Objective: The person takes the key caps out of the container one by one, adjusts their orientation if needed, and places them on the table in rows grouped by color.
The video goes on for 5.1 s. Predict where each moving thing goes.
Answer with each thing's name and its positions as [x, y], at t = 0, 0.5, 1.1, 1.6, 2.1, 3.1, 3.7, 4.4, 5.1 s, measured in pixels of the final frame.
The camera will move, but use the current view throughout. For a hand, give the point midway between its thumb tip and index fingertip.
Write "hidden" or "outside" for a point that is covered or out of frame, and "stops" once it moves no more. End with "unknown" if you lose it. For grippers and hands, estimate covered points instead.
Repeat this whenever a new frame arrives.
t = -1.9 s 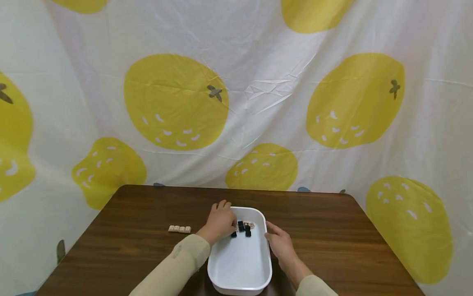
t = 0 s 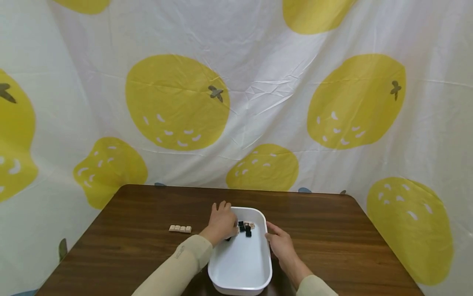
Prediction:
cream key cap: [238, 228] [239, 225] [239, 221] [240, 220] [239, 216] hidden [245, 236] [233, 221] [197, 211]
left hand: [239, 225] [239, 216] [241, 217] [241, 216] [241, 213] [249, 240] [247, 235] [237, 218] [202, 208]

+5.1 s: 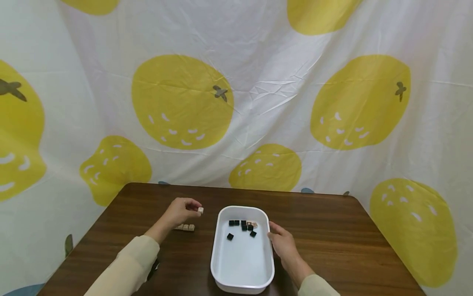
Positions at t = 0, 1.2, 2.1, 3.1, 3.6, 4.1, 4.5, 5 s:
cream key cap: [200, 210] [169, 225] stops
left hand: [205, 207] [175, 222] [176, 220] [248, 210] [252, 214] [251, 217] [250, 222] [250, 223]

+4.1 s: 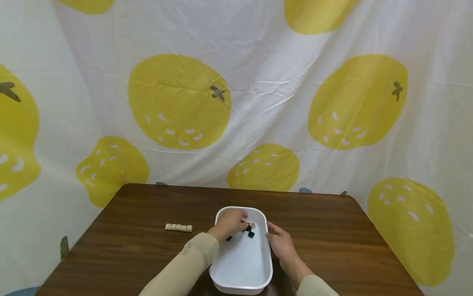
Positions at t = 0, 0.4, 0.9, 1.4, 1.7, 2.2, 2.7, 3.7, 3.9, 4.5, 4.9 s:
cream key cap: [247, 224] [247, 225] [246, 225] [247, 223] [246, 218] [238, 214] [228, 211] [187, 206] [177, 208] [157, 218] [157, 222]
left hand: [249, 217] [248, 223] [248, 223] [249, 220] [250, 215] [242, 212] [233, 208] [194, 203] [184, 205] [165, 215] [165, 219]

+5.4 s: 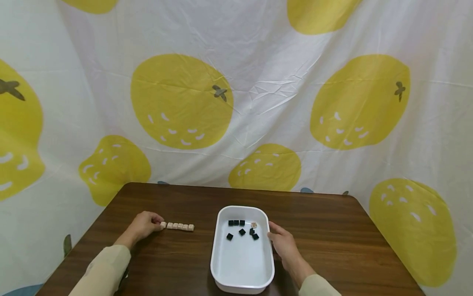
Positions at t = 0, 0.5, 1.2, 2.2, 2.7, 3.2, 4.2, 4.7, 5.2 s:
left hand: [170, 221] [171, 221] [194, 198] [255, 220] [256, 225] [254, 227] [251, 217] [253, 221] [257, 227]

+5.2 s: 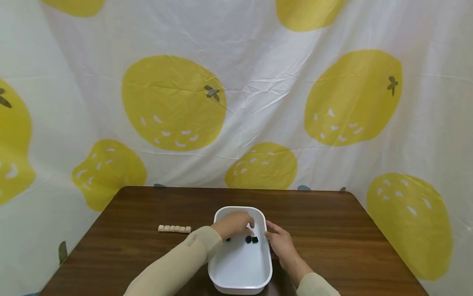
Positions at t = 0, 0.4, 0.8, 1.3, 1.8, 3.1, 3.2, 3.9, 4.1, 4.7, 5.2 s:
cream key cap: [252, 234] [251, 232] [248, 221] [245, 216] [239, 215] [177, 205] [170, 208] [153, 226] stops
left hand: [254, 227] [253, 228] [250, 218] [249, 213] [243, 212] [185, 203] [178, 205] [161, 222] [163, 223] [163, 219] [207, 208]

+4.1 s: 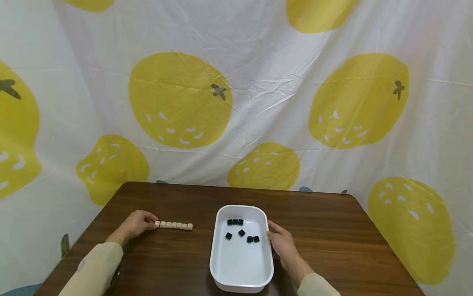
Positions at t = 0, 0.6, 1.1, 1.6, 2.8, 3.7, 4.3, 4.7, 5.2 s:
black key cap: [228, 236] [228, 236] [228, 236] [228, 236] [230, 237] [239, 225] [238, 222] [239, 221] [236, 217]
left hand: [165, 220] [165, 216] [209, 207] [233, 223] [231, 225] [241, 223] [241, 221] [241, 218] [241, 214]

